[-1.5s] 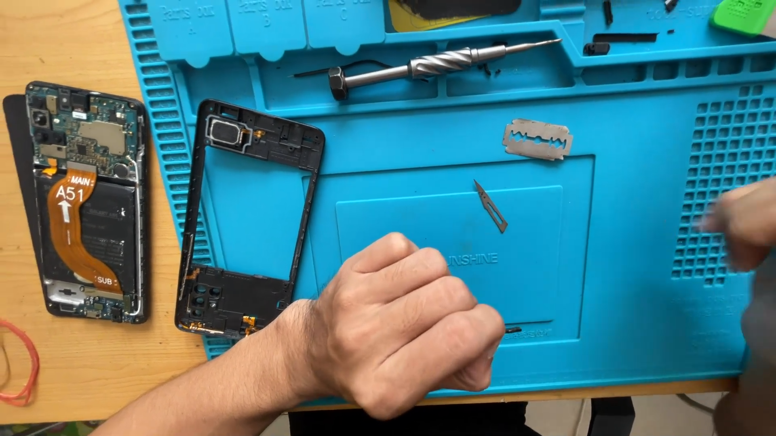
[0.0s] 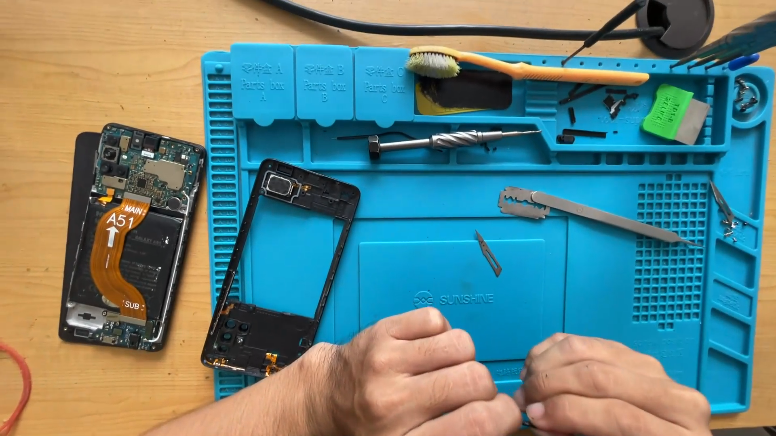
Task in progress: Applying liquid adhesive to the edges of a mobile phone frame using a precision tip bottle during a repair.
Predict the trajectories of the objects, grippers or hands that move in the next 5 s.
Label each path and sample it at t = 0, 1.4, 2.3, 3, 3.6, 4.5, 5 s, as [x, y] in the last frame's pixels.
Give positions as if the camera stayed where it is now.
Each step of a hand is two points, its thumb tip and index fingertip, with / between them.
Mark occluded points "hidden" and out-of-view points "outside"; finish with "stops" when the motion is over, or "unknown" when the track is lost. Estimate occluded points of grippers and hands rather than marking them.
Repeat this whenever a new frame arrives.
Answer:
metal tweezers: [604, 217] [604, 217] [604, 217] [604, 217] [756, 418] outside outside
left hand: [501, 409]/[502, 405] [517, 409]/[497, 394] [516, 413]/[521, 391] [519, 315]/[506, 294] outside outside outside
right hand: [524, 431]/[524, 412] [527, 420]/[519, 409] [529, 403]/[527, 400] outside outside outside outside

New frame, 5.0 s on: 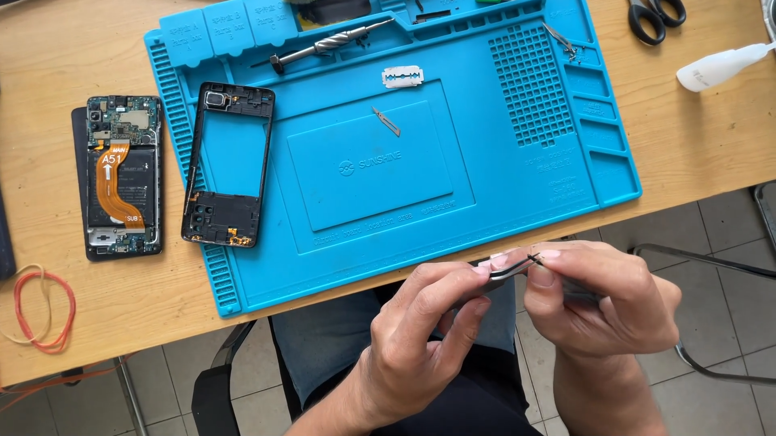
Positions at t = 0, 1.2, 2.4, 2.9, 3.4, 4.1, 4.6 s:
metal tweezers: [461, 294] [458, 297] hidden hidden [415, 373] [408, 369] [402, 367]
right hand: [542, 261]/[560, 261] [533, 275]/[547, 266] [527, 157]/[525, 150] [531, 157]/[530, 152] [513, 388]/[495, 368] [478, 385]/[448, 372] [464, 372]/[443, 369]

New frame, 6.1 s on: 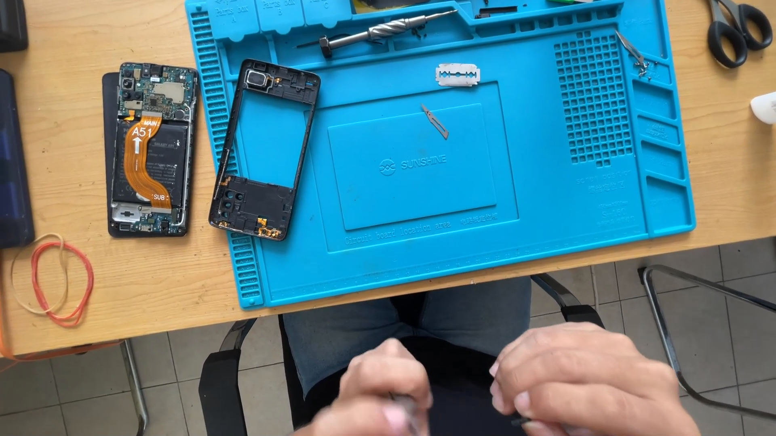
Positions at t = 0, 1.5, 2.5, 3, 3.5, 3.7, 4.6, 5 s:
metal tweezers: [403, 409] hidden hidden [265, 27] stops
tiny black plastic piece: hidden hidden [385, 164] [385, 164] hidden hidden hidden [414, 169]
left hand: [396, 430]/[412, 399] outside [295, 30]/[285, 45] [380, 178]/[363, 146] [362, 155]/[384, 161] [367, 157]/[383, 164] [392, 159]/[381, 144] [409, 183]/[392, 154]
right hand: [526, 424]/[521, 407] [514, 191]/[509, 190] unknown

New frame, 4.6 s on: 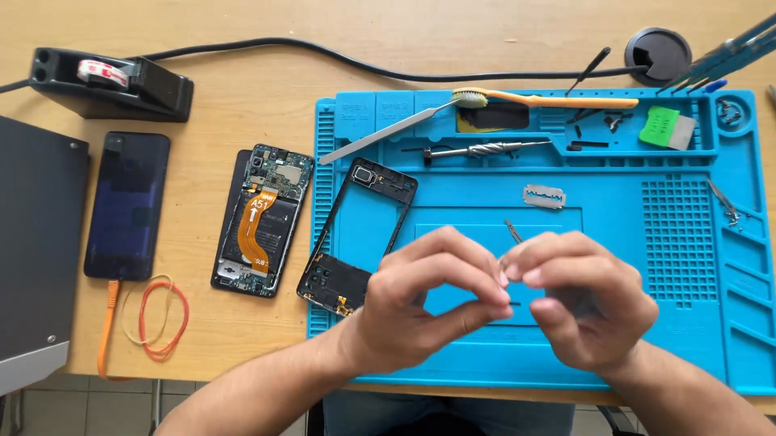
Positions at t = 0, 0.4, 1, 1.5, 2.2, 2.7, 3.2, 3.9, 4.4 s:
left hand: [507, 311]/[502, 299] [518, 333]/[510, 309] [485, 312]/[500, 317] [489, 331]/[507, 326] [491, 320]/[517, 308] [487, 318]/[500, 306] [412, 233]/[409, 229] [371, 229]/[371, 222] [398, 197]/[391, 194]
right hand: [537, 304]/[528, 279] [530, 331]/[525, 319] [523, 332]/[512, 331] [514, 317]/[510, 328] [511, 327]/[506, 314] [511, 327]/[513, 316] [498, 250]/[494, 228] [455, 205]/[458, 195] [556, 114]/[571, 112]

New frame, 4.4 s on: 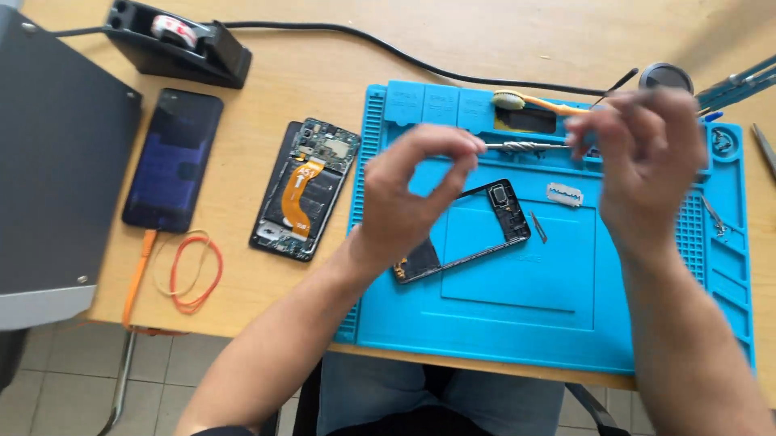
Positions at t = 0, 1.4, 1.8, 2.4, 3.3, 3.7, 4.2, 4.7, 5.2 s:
metal tweezers: hidden [623, 231] [627, 236] [628, 230] [519, 246] [504, 245] [505, 238] [507, 232] [517, 217]
left hand: [475, 158]/[474, 151] [511, 208]/[510, 195] [511, 206]/[513, 197] [510, 208]/[512, 198] [437, 274]/[421, 212] [439, 274]/[419, 213] [424, 207]/[409, 207] [433, 201]/[420, 203] [432, 200]/[422, 203]
right hand: [604, 108]/[618, 107] [600, 233]/[635, 220] [597, 225]/[624, 224] [595, 223]/[638, 206] [472, 230]/[474, 225] [463, 232]/[463, 225] [461, 225]/[462, 220] [468, 223]/[470, 213] [473, 215]/[480, 204]

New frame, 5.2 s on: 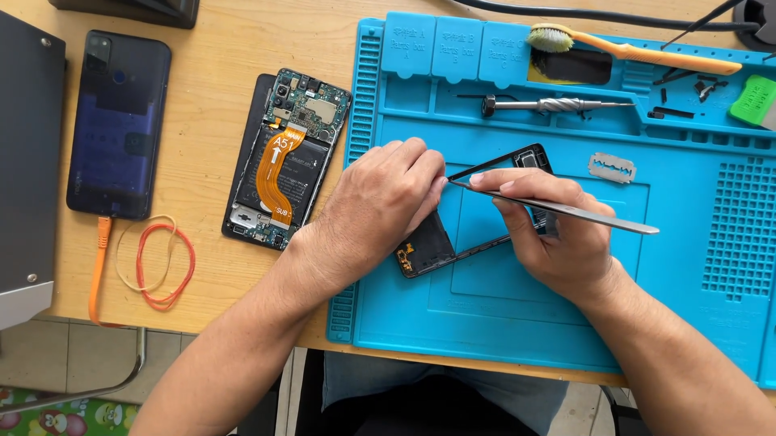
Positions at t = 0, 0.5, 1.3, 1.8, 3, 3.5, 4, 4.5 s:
black phone mid-frame: [472, 211] [471, 209] [471, 210] [473, 210] [479, 206] [482, 207] [485, 210] [490, 212]
metal tweezers: [553, 207] [552, 203] [550, 202] [560, 194] [574, 149] [574, 153] [574, 151] [681, 186]
left hand: [442, 176]/[429, 180] [440, 181]/[430, 177] [436, 183]/[425, 183] [424, 175]/[424, 188] [434, 169]/[429, 187] [439, 169]/[429, 185] [444, 179]/[439, 192] [467, 255]/[447, 181]
right hand: [495, 203]/[505, 191] [493, 199]/[503, 187] [490, 199]/[501, 187] [499, 196]/[513, 184] [514, 173]/[526, 156] [513, 175]/[522, 155] [511, 175]/[521, 155] [688, 207]/[692, 188]

